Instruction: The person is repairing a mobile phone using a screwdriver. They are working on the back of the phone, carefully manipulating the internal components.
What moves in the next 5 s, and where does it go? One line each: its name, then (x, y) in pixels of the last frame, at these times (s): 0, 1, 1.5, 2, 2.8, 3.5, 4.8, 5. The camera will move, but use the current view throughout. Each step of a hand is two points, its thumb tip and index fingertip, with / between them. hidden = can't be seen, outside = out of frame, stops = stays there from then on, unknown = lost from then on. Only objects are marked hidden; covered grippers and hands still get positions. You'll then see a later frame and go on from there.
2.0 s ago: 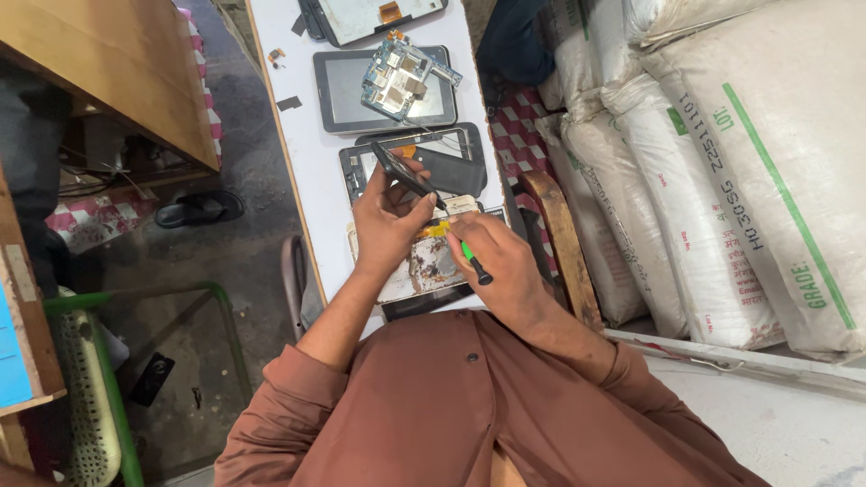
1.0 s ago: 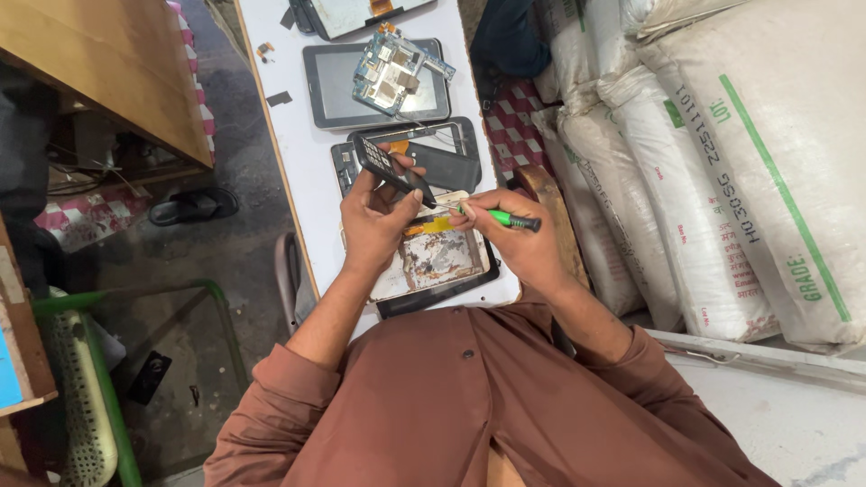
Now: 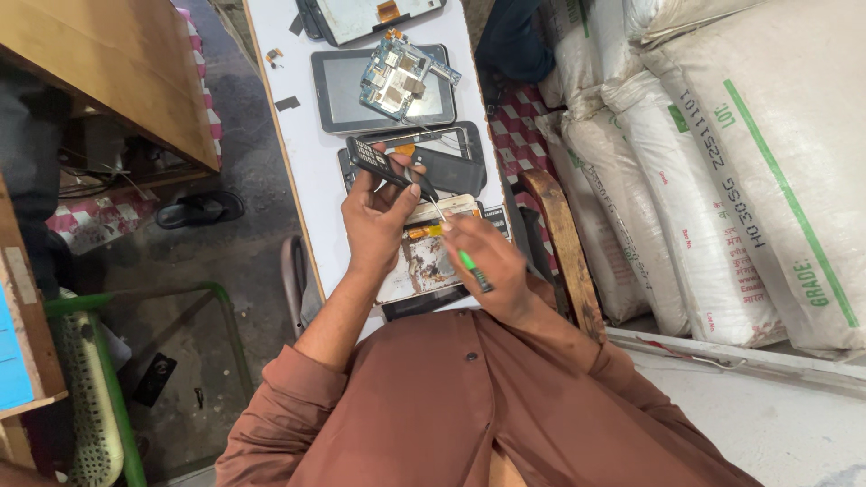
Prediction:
black keypad mobile phone: (388, 169) (448, 119) (481, 202) (330, 27) outside outside outside outside
green and black screwdriver: (463, 254) (571, 202) (621, 309) (475, 147) outside outside outside outside
left hand: (420, 184)/(390, 141) (480, 145)/(447, 98) (502, 220)/(464, 163) (376, 44)/outside outside outside (313, 17)/outside outside
right hand: (452, 241)/(450, 222) (553, 205)/(549, 185) (581, 289)/(586, 271) (450, 113)/(447, 71) outside outside outside outside

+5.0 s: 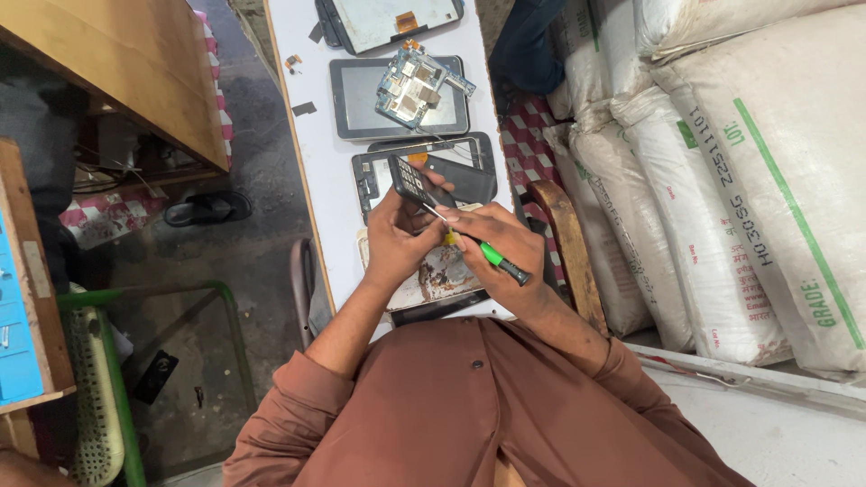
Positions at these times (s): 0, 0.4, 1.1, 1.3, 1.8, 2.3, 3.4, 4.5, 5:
black keypad mobile phone: (421, 189) (424, 256) (465, 243) (485, 226) (455, 155) (472, 63) (442, 64) (482, 45) (459, 1)
green and black screwdriver: (483, 249) (490, 348) (507, 338) (539, 302) (509, 204) (523, 88) (477, 109) (548, 93) (530, 52)
left hand: (444, 222)/(427, 169) (452, 283)/(430, 235) (493, 270)/(475, 227) (509, 249)/(488, 203) (473, 185)/(462, 144) (488, 84)/(476, 41) (454, 95)/(448, 55) (495, 63)/(482, 26) (472, 21)/outside
right hand: (458, 241)/(453, 220) (462, 331)/(454, 314) (493, 308)/(496, 293) (513, 282)/(516, 263) (492, 198)/(486, 176) (510, 81)/(505, 55) (460, 97)/(458, 76) (537, 95)/(523, 75) (523, 57)/(503, 40)

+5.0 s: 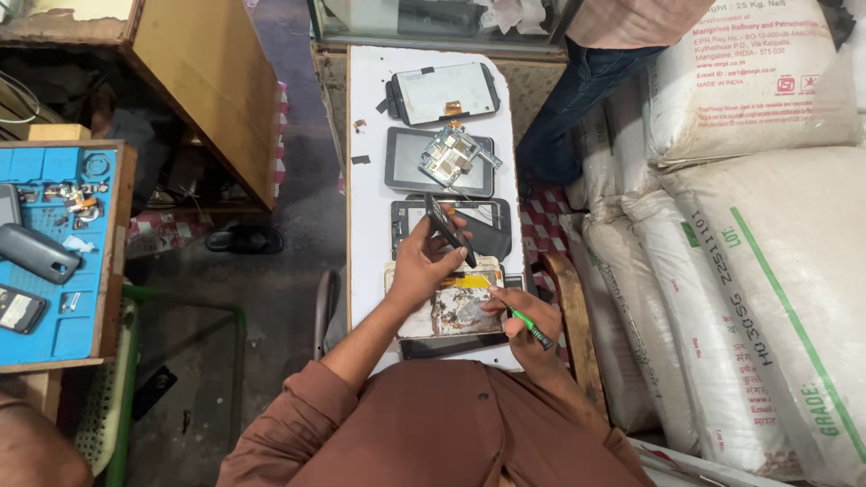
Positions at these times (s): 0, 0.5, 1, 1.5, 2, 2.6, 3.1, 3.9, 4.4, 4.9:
black keypad mobile phone: (451, 230) (441, 231) (482, 204) (626, 225) (642, 265) (657, 304) (691, 335) (858, 418) outside outside
green and black screwdriver: (521, 318) (515, 282) (534, 252) (680, 276) (695, 323) (710, 371) (734, 393) (844, 431) outside outside
left hand: (462, 253)/(452, 210) (452, 256)/(442, 211) (496, 229)/(486, 183) (633, 249)/(617, 199) (659, 300)/(641, 245) (675, 346)/(640, 278) (712, 381)/(671, 306) outside/(814, 381) outside outside
right hand: (510, 330)/(492, 289) (492, 282)/(483, 260) (512, 240)/(509, 219) (645, 258)/(645, 242) (664, 310)/(667, 291) (681, 358)/(683, 334) (705, 380)/(712, 357) (809, 419)/(812, 391) (856, 424)/(860, 397) outside

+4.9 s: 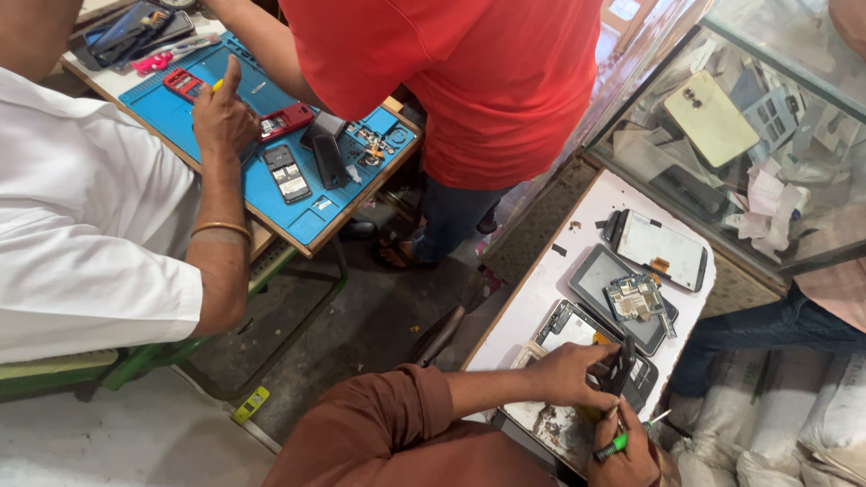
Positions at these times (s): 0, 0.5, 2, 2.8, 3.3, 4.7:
black keypad mobile phone: (620, 369) (583, 349) (324, 250) (294, 208) (281, 198) (308, 157)
green and black screwdriver: (626, 437) (587, 412) (376, 348) (350, 310) (335, 302) (362, 264)
left hand: (612, 405)/(613, 343) (572, 384)/(580, 326) (297, 281)/(336, 233) (267, 235)/(308, 194) (255, 220)/(297, 179) (283, 180)/(321, 145)
right hand: (610, 413)/(623, 399) (571, 389)/(587, 374) (372, 317)/(388, 297) (348, 279)/(355, 262) (335, 273)/(348, 262) (360, 232)/(367, 223)

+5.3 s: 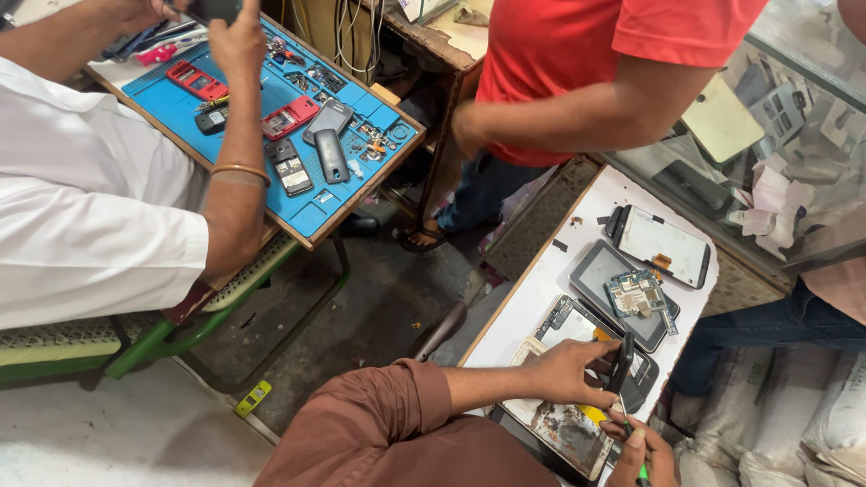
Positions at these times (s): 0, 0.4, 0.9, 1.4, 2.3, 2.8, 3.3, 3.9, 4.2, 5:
black keypad mobile phone: (621, 365) (610, 363) (581, 376) (537, 346) (541, 232) (532, 174) (517, 142) (493, 107) (493, 100) (513, 92)
green and black screwdriver: (637, 453) (627, 455) (594, 473) (556, 430) (535, 304) (518, 226) (504, 189) (484, 162) (482, 146) (504, 151)
left hand: (611, 402)/(617, 341) (600, 398)/(607, 338) (570, 411)/(582, 349) (523, 383)/(537, 325) (541, 254)/(554, 219) (531, 189)/(538, 161) (515, 155)/(522, 126) (491, 124)/(504, 100) (491, 115)/(504, 92) (512, 107)/(523, 86)
right hand: (630, 418)/(620, 394) (629, 433)/(626, 423) (593, 448)/(591, 431) (564, 412)/(565, 393) (532, 292)/(543, 281) (517, 217)/(525, 205) (504, 181)/(512, 171) (481, 151)/(491, 145) (477, 137)/(489, 130) (497, 140)/(504, 136)

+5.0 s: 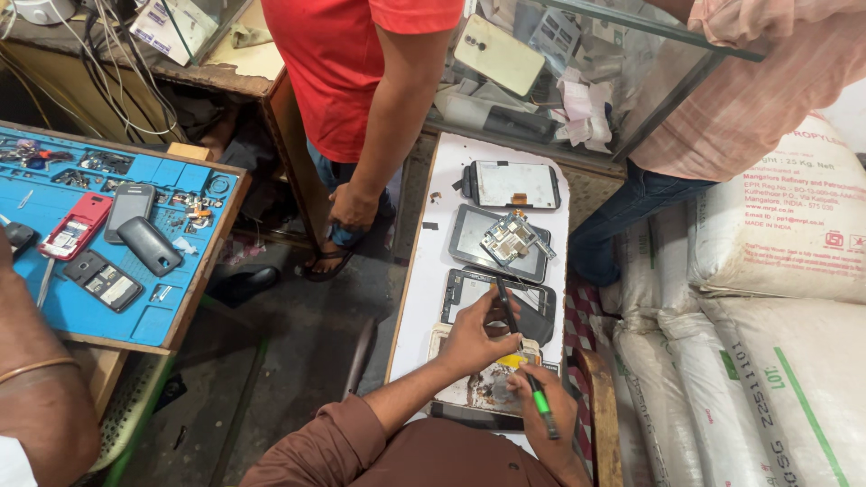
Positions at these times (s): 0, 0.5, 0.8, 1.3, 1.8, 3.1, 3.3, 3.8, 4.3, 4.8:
black keypad mobile phone: (507, 310) (502, 298) (500, 295) (494, 287) (472, 288) (526, 310) (523, 307) (522, 301) (531, 302) (545, 312)
green and black screwdriver: (539, 396) (537, 386) (535, 379) (518, 367) (506, 364) (552, 384) (557, 380) (558, 371) (572, 369) (585, 381)
left hand: (520, 337)/(513, 292) (515, 325)/(507, 281) (512, 321)/(504, 278) (502, 312)/(483, 264) (482, 315)/(475, 275) (534, 333)/(513, 284) (534, 330)/(513, 282) (535, 324)/(520, 281) (546, 325)/(535, 294) (559, 335)/(537, 293)
right hand: (521, 381)/(522, 366) (521, 369)/(517, 352) (524, 362)/(517, 346) (510, 351)/(506, 333) (497, 349)/(506, 332) (537, 369)/(541, 355) (538, 369)/(538, 354) (557, 367)/(556, 354) (591, 381)/(568, 353) (577, 382)/(575, 354)

